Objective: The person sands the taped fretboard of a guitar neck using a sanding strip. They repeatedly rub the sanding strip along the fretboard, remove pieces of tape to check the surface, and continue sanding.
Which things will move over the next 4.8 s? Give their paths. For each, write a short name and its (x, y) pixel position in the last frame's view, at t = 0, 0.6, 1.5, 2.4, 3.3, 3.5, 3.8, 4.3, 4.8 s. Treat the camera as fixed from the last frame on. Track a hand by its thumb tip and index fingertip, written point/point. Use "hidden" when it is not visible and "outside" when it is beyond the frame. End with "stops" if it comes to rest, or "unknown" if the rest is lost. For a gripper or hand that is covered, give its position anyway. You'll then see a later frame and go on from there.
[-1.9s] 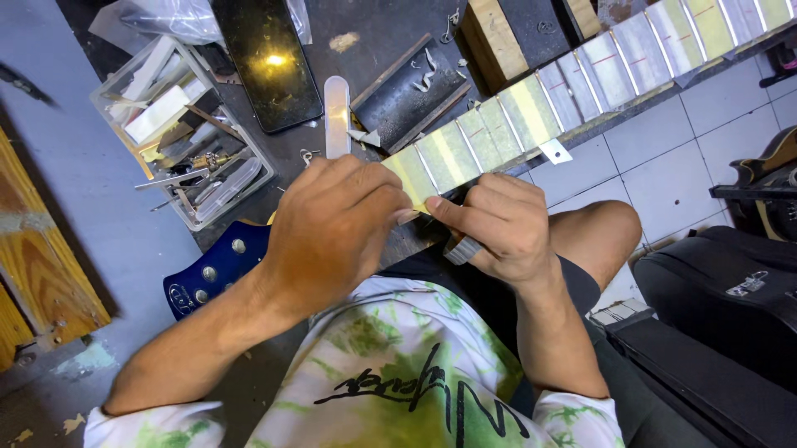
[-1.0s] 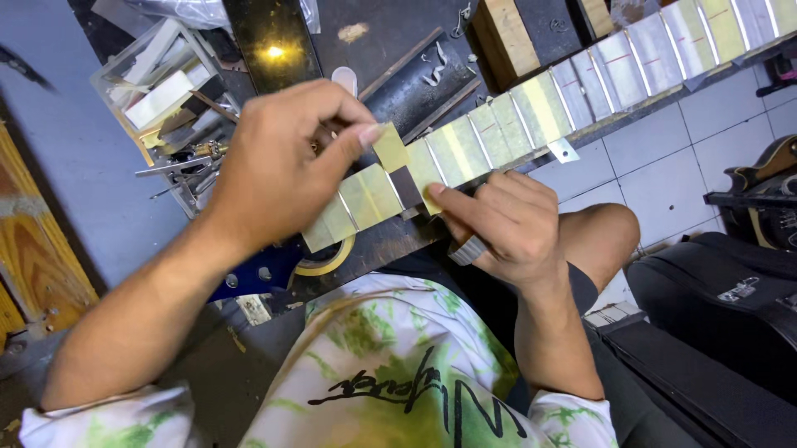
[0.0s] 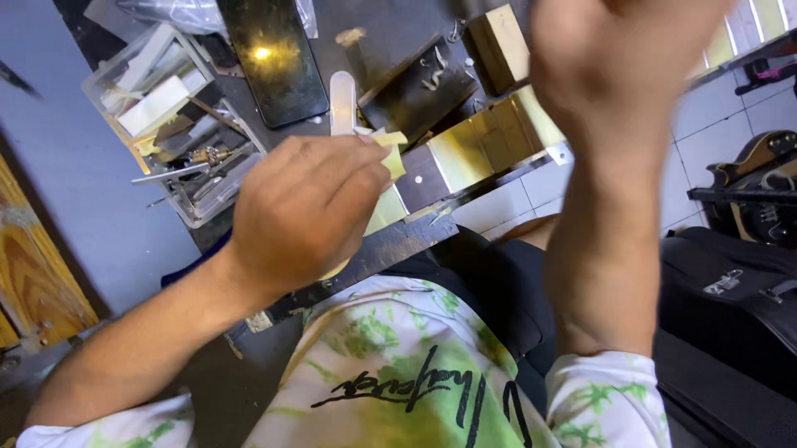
grey sanding strip: (508, 260) (561, 276) (478, 277) (494, 268) (496, 267) (494, 269) (488, 263) (533, 310) (532, 327)
yellow masking tape piece: (390, 152) (373, 199) hidden (370, 211) stops
pale yellow masking tape piece: (477, 171) (541, 169) (433, 229) (428, 178) (427, 178) (426, 180) (427, 175) stops
left hand: (389, 173)/(388, 176) (387, 231)/(367, 232) (423, 222)/(411, 231) (431, 134)/(399, 154) (429, 130)/(398, 154) (431, 130)/(398, 155) (433, 134)/(401, 157) (454, 203)/(416, 158) (405, 206)/(358, 155)
right hand: (535, 25)/(571, 33) (562, 208)/(565, 207) (439, 239)/(450, 221) (454, 211)/(437, 233) (454, 215)/(435, 230) (455, 215)/(437, 232) (454, 205)/(439, 230) (517, 245)/(500, 235) (528, 253)/(517, 238)

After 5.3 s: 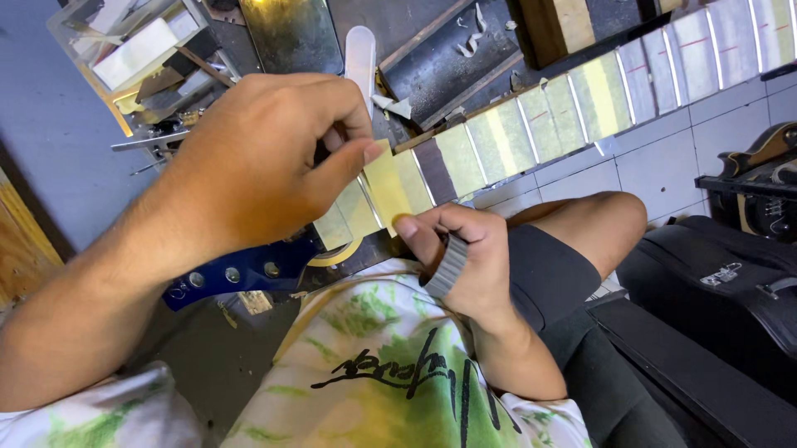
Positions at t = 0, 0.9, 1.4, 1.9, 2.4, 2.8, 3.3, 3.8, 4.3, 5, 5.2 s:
grey sanding strip: (447, 266) (489, 271) (489, 270) (486, 264) (486, 260) (499, 348) (501, 334) (505, 298) (468, 308) (470, 239) (460, 231)
yellow masking tape piece: (387, 188) (441, 175) stops
left hand: (376, 146)/(354, 162) (428, 124)/(404, 143) (426, 123)/(400, 144) (427, 122)/(400, 142) (420, 109)/(389, 87) (490, 322)/(482, 294) (476, 274)/(471, 247) (421, 169)/(413, 154) (475, 230)/(450, 248) (431, 194)/(443, 147) (432, 191)/(443, 137)
right hand: (404, 223)/(405, 241) (459, 216)/(464, 235) (457, 219)/(463, 236) (455, 215)/(461, 233) (463, 217)/(467, 223) (535, 348)/(493, 273) (502, 312)/(510, 290) (518, 225)/(520, 222) (472, 270)/(476, 240) (473, 197)/(491, 189) (464, 193)/(478, 185)

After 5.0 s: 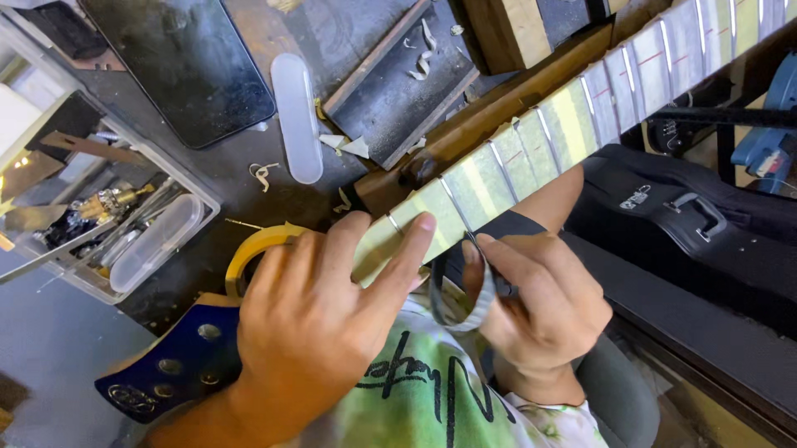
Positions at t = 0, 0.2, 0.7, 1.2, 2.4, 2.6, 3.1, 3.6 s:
grey sanding strip: (471, 305) (459, 300) (448, 255) (465, 284) (481, 292) (503, 349) (470, 270) (489, 277)
left hand: (427, 275)/(427, 216) (428, 274)/(425, 206) (421, 278)/(377, 194) (422, 274)/(377, 195) (431, 277)/(390, 202) stops
right hand: (464, 258)/(480, 245) (454, 256)/(467, 245) (439, 198)/(462, 206) (458, 234)/(478, 232) (458, 268)/(455, 275) (464, 298)/(463, 302) (453, 229)/(454, 236) (466, 241)/(465, 247)

